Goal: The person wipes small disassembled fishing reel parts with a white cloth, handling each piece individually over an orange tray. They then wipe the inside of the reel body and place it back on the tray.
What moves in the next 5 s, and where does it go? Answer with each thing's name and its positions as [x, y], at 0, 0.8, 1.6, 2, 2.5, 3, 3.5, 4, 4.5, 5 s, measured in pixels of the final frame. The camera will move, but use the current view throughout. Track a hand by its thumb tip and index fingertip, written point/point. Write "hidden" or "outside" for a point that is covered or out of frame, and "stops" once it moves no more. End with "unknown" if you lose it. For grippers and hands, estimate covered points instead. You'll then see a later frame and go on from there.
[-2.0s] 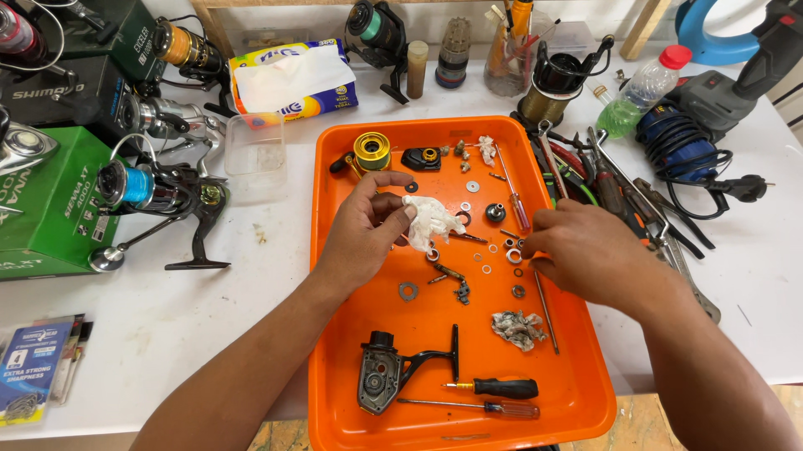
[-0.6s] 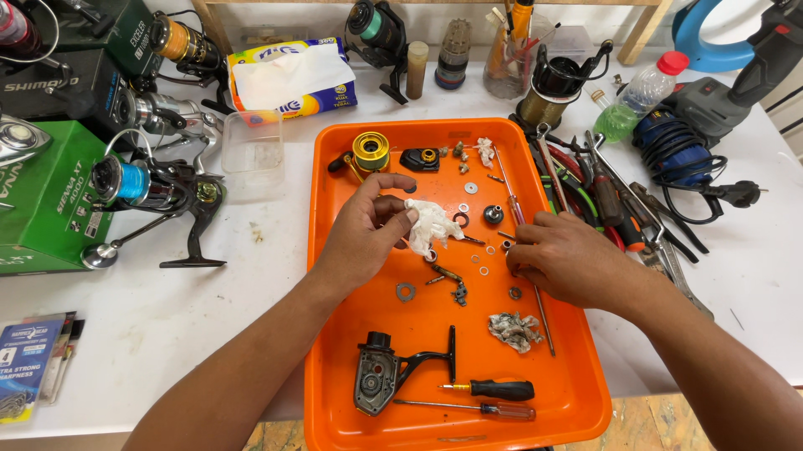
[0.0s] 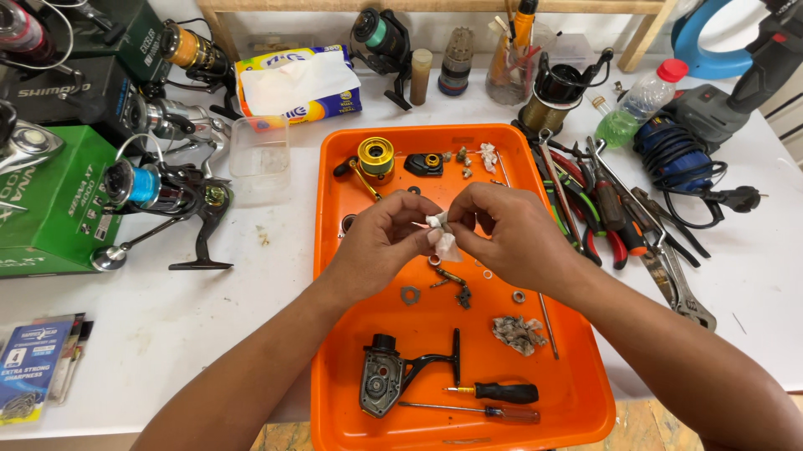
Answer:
white wiping cloth: [442, 238] [442, 241] [441, 244] [437, 247] [436, 246] [434, 246] [441, 243] [438, 247] [438, 232] [407, 210]
left hand: [438, 233]/[439, 209] [440, 242]/[439, 199] [433, 232]/[436, 196] [428, 231]/[435, 203] [431, 227]/[428, 200] [438, 228]/[436, 210] [430, 234]/[428, 199] [434, 236]/[430, 199] [424, 223]/[426, 190] [386, 196]/[392, 181]
right hand: [453, 229]/[451, 223] [449, 228]/[449, 220] [459, 225]/[449, 215] [455, 233]/[444, 220] [451, 243]/[443, 231] [449, 238]/[449, 228] [457, 227]/[455, 215] [451, 233]/[448, 221] [466, 217]/[463, 207] [523, 236]/[512, 237]

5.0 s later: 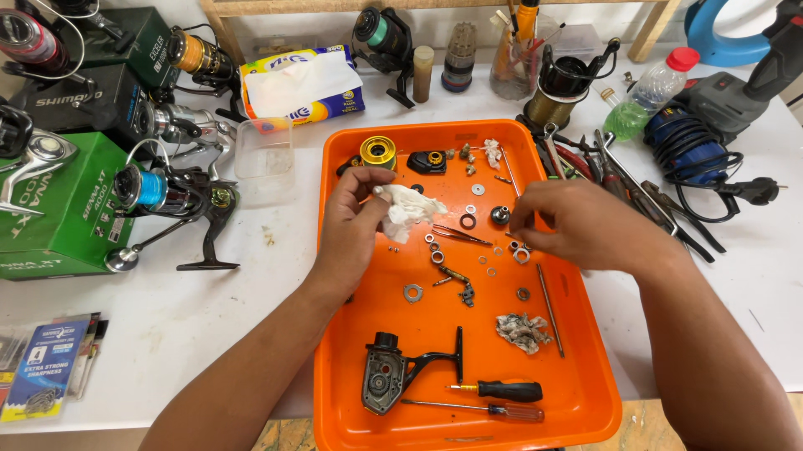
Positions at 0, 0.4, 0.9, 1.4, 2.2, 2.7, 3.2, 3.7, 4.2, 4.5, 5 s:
white wiping cloth: [406, 209] [388, 203] [374, 190] [422, 209] [417, 214] [421, 217] [412, 245] [431, 223] [446, 229] [443, 347] [454, 276]
left hand: [385, 196]/[391, 181] [368, 183]/[368, 171] [373, 192]/[364, 171] [419, 215]/[416, 200] [407, 204]/[417, 179] [406, 211]/[416, 193] [395, 247]/[393, 143] [427, 245]/[419, 184] [419, 222]/[411, 218] [394, 187]/[396, 178] [414, 212]/[422, 231]
right hand: [524, 234]/[514, 235] [516, 274]/[516, 276] [513, 273]/[516, 272] [438, 227]/[435, 189] [437, 216]/[431, 206] [435, 237]/[445, 179] [422, 238]/[402, 237] [448, 214]/[435, 210] [464, 218]/[445, 199] [434, 363]/[430, 340] [427, 328]/[432, 325]

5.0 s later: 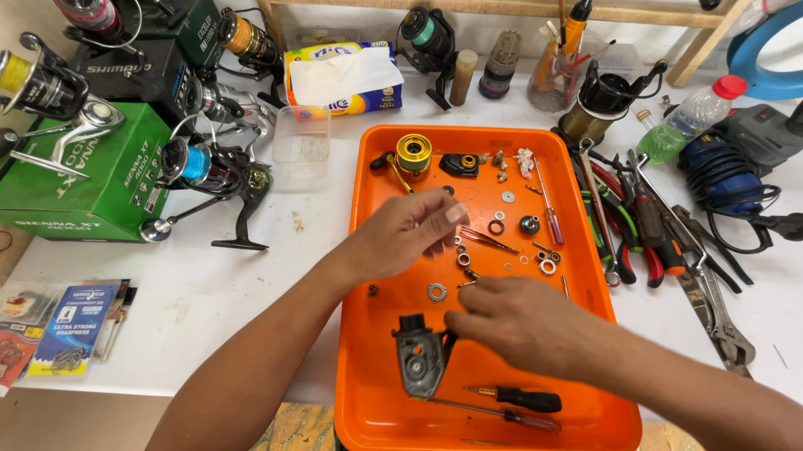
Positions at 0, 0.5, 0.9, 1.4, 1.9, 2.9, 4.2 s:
white wiping cloth: [492, 278] [517, 196] [557, 190] [546, 219] [509, 225] [487, 251] [479, 223]
black fishing reel body: [423, 357] [473, 258] [467, 215] [471, 211] [473, 223] [465, 204] [452, 205]
left hand: [461, 210]/[463, 230] [469, 218]/[515, 220] [449, 207]/[473, 160] [454, 220]/[472, 167] [461, 217]/[476, 172] [445, 217]/[449, 184] [434, 204]/[437, 174]
right hand: [458, 326]/[462, 324] [517, 208]/[499, 193] [558, 181]/[555, 184] [520, 219]/[526, 214] [515, 238]/[512, 239] [467, 250]/[463, 239] [500, 233]/[480, 224]

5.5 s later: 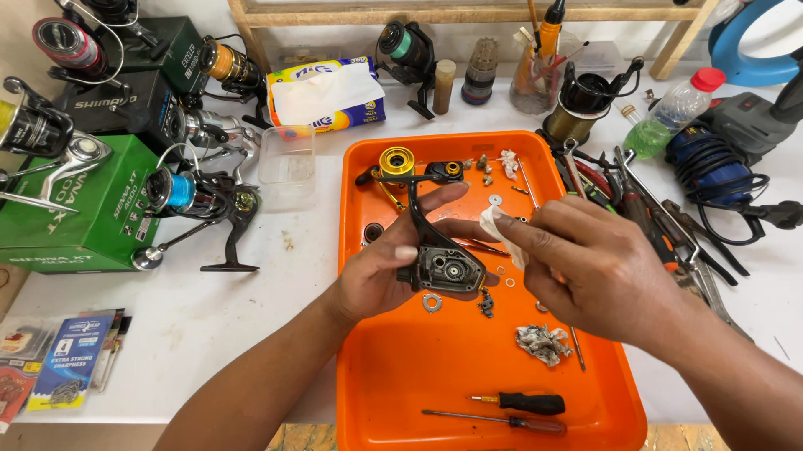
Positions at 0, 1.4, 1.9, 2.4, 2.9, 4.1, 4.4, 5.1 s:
white wiping cloth: [502, 234] [473, 306] [476, 302] [471, 305] [487, 288] [453, 295] [515, 270] [485, 265]
black fishing reel body: [444, 264] [430, 237] [422, 240] [427, 245] [444, 248] [442, 244] [454, 257] [457, 269]
left hand: [416, 250]/[466, 186] [411, 205]/[438, 189] [395, 200]/[440, 192] [418, 195]/[440, 227] [436, 208]/[450, 219] [425, 201]/[451, 224] [435, 220]/[465, 233] [443, 234]/[468, 213]
right hand: [533, 242]/[497, 222] [479, 311]/[453, 288] [484, 309]/[460, 284] [484, 312]/[450, 288] [485, 288]/[459, 274] [473, 311]/[442, 292] [514, 284]/[503, 263] [476, 294]/[467, 261]

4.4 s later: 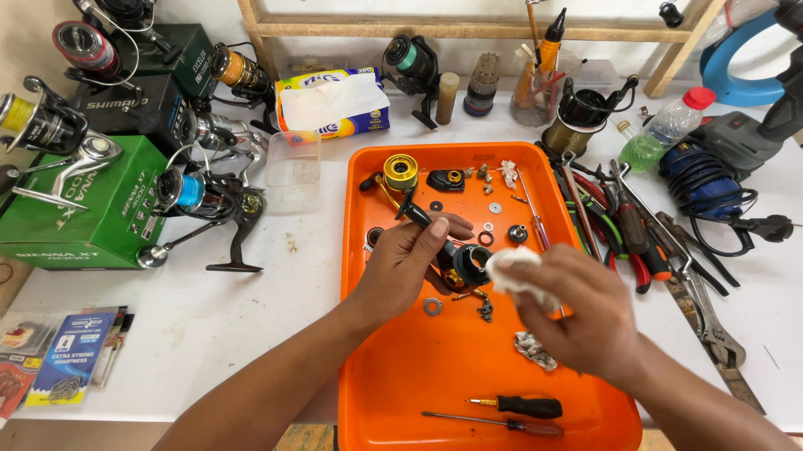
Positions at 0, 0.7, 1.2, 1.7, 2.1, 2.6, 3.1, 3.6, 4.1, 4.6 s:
white wiping cloth: [517, 273] [488, 269] [528, 246] [519, 249] [516, 250] [531, 239] [519, 250] [511, 271] [510, 292] hidden
black fishing reel body: [458, 261] [461, 271] [461, 252] [458, 259] [461, 260] [459, 254] [445, 267] [458, 271] [439, 271] [431, 263]
left hand: [441, 224]/[468, 238] [449, 237]/[473, 218] [429, 234]/[462, 214] [415, 233]/[467, 222] [421, 241]/[469, 234] [416, 236]/[465, 224] [437, 231]/[464, 251] [479, 271]/[479, 274] [436, 229]/[457, 249] [422, 226]/[432, 243]
right hand: [516, 287]/[506, 267] [479, 298]/[471, 265] [507, 264]/[511, 239] [505, 263]/[500, 251] [503, 264]/[501, 252] [529, 260]/[521, 237] [517, 256]/[502, 251] [490, 265]/[487, 253] [487, 287]/[483, 278] [440, 296]/[439, 283]

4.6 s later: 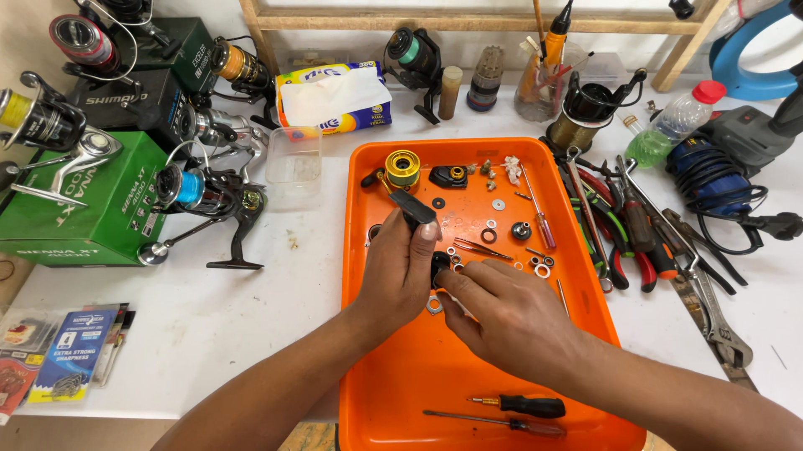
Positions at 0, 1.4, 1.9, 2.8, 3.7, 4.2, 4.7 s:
white wiping cloth: hidden [498, 281] [490, 270] [497, 279] [504, 261] [508, 260] [511, 245]
black fishing reel body: [434, 261] [453, 250] [450, 247] [444, 263] [432, 236] [455, 265] [433, 280]
left hand: [426, 223]/[435, 240] [449, 245]/[452, 247] [465, 250]/[462, 235] [481, 290]/[486, 233] [464, 260]/[462, 209] [474, 286]/[482, 232] [418, 307]/[443, 260]
right hand: [443, 294]/[442, 280] [473, 268]/[473, 262] [467, 272]/[459, 251] [480, 272]/[476, 266] [491, 260]/[478, 243] [491, 259]/[483, 249] [509, 247]/[498, 234]

